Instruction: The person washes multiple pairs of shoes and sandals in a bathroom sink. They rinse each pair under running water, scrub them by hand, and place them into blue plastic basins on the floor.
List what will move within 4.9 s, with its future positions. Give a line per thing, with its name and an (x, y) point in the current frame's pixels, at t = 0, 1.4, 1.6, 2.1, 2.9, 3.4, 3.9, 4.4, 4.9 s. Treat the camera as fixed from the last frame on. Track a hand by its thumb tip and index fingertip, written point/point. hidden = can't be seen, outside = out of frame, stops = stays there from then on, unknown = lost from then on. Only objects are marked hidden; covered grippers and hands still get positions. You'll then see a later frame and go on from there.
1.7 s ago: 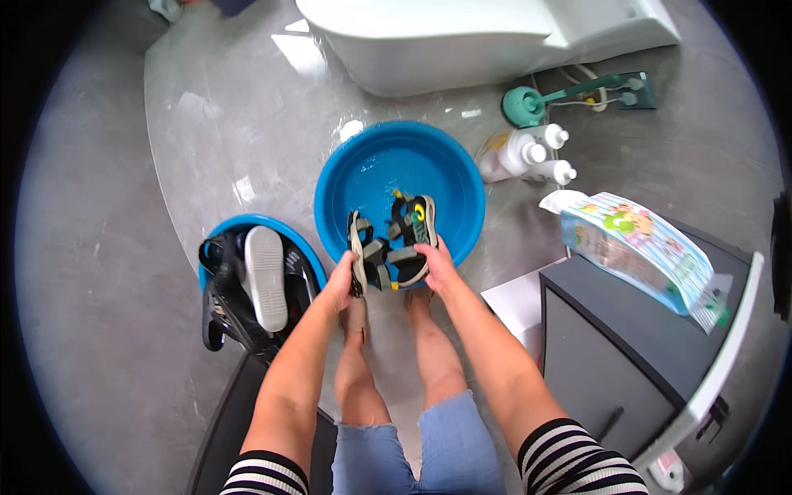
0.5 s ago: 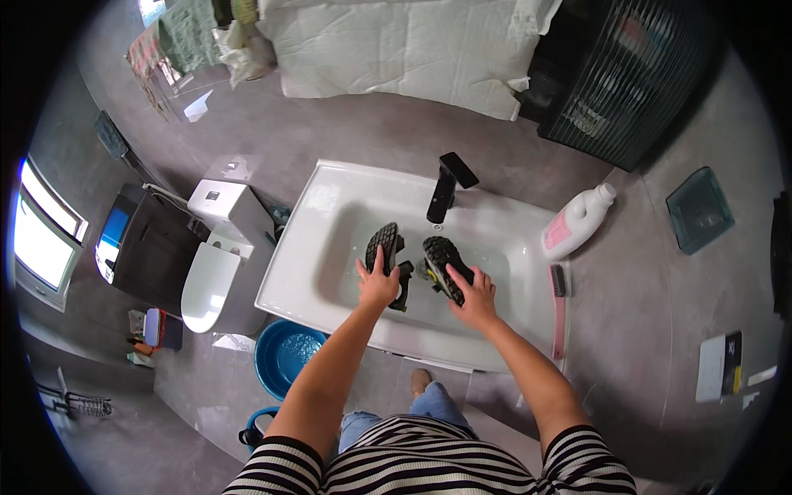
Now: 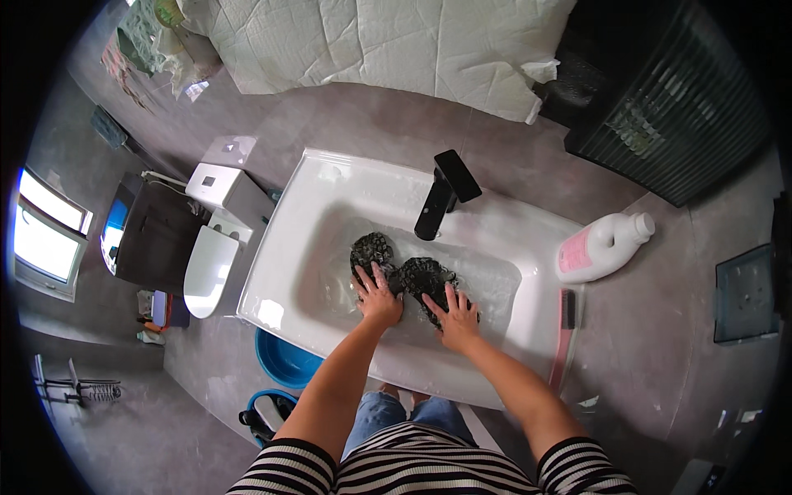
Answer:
black and grey strap sandal: (374, 262) (379, 264) (382, 264) (374, 273) (373, 262) (375, 263) (380, 278) (355, 277) (331, 316)
strap sandal with green and yellow accents: (428, 286) (423, 283) (424, 279) (413, 286) (422, 286) (415, 274) (426, 285) (435, 314) (379, 339)
left hand: (402, 296)/(372, 262) (406, 301)/(384, 264) (407, 300)/(387, 265) (386, 277)/(369, 248) (398, 293)/(379, 256) (404, 304)/(385, 265) (378, 278)/(368, 255) (345, 280)/(342, 253) (319, 329)/(308, 295)
right hand: (439, 330)/(425, 295) (436, 332)/(427, 291) (433, 334)/(423, 293) (438, 311)/(431, 274) (441, 321)/(432, 282) (435, 330)/(423, 289) (440, 297)/(434, 266) (461, 292)/(448, 265) (431, 300)/(425, 268)

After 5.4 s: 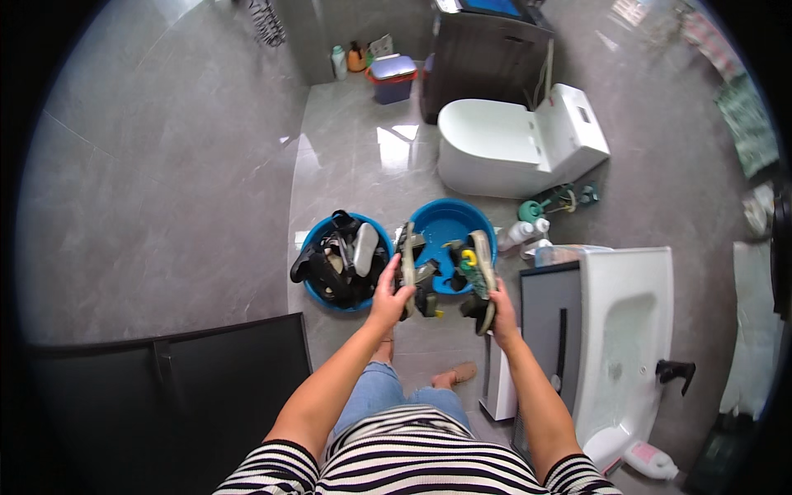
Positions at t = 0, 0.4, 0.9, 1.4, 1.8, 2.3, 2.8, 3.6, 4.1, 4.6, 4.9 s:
black and grey strap sandal: (413, 272) (325, 261) (330, 261) (330, 252) (328, 259) stops
strap sandal with green and yellow accents: (476, 280) (355, 249) (368, 248) (388, 258) (382, 265) stops
blue plastic basin: (450, 244) (450, 244) (450, 244) (450, 244) (450, 244) (450, 247) (457, 229) (522, 188) (644, 292) (672, 341) (676, 342)
left hand: (413, 290)/(400, 257) (329, 277)/(313, 258) (344, 284)/(322, 262) (348, 276)/(335, 254) (372, 286)/(374, 263) (413, 277)/(415, 258) (417, 256)/(395, 253) (458, 173)/(456, 134) (702, 310)/(709, 243) (700, 407)/(729, 369) (702, 407)/(731, 372)
right hand: (493, 292)/(490, 273) (364, 257)/(376, 249) (367, 272)/(382, 255) (390, 274)/(401, 268) (388, 289)/(399, 278) (453, 288)/(458, 295) (463, 271)/(463, 272) (558, 288)/(546, 283) (596, 379)/(589, 378) (592, 392)/(590, 399) (597, 392)/(594, 399)

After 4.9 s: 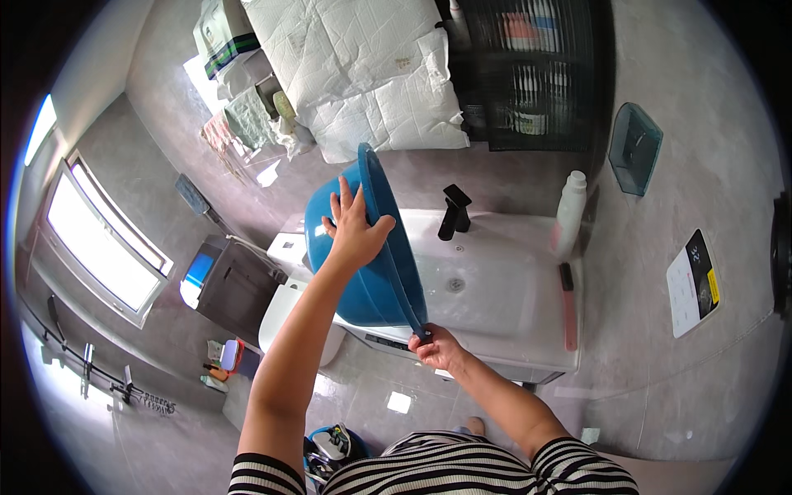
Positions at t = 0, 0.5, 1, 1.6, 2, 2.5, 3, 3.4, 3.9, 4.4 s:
blue plastic basin: (368, 250) (342, 242) (258, 337) (335, 386) (346, 387) stops
left hand: (389, 223)/(365, 184) (323, 238)/(300, 198) (220, 373)/(212, 365) (324, 419)/(322, 419) (338, 415)/(334, 418) (341, 414)/(334, 417) (328, 345)/(322, 331) (381, 305)/(383, 288) (430, 297)/(432, 282) (440, 296)/(440, 281)
right hand: (419, 328)/(419, 334) (402, 319)/(397, 327) (307, 343)/(315, 340) (355, 387)/(365, 383) (367, 387)/(374, 383) (360, 391)/(367, 382) (331, 339)/(330, 335) (409, 314)/(411, 303) (458, 310)/(459, 297) (468, 307)/(465, 301)

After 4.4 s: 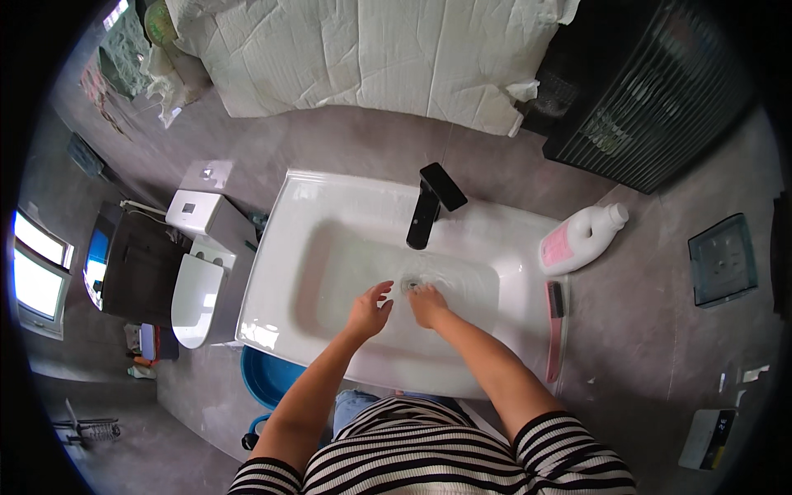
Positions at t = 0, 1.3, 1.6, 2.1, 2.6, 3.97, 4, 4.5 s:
strap sandal with green and yellow accents: (285, 433) (285, 433) (285, 433) (285, 433) (299, 424) (293, 424) stops
blue basin full of shoes: (257, 433) (257, 433) (257, 433) (257, 433) (257, 433) (257, 433) (257, 433) (273, 454)
left hand: (389, 303)/(390, 283) (275, 413)/(258, 397) (265, 470)/(253, 463) (282, 488)/(277, 491) (275, 476)/(270, 477) (271, 473)/(279, 479) (272, 474)/(275, 482) (272, 471)/(276, 475)
right hand: (420, 307)/(414, 297) (292, 391)/(271, 382) (261, 437)/(251, 419) (283, 435)/(294, 420) (305, 430)/(303, 409) (287, 420)/(292, 416) (288, 418)/(294, 415) (285, 420)/(289, 420)

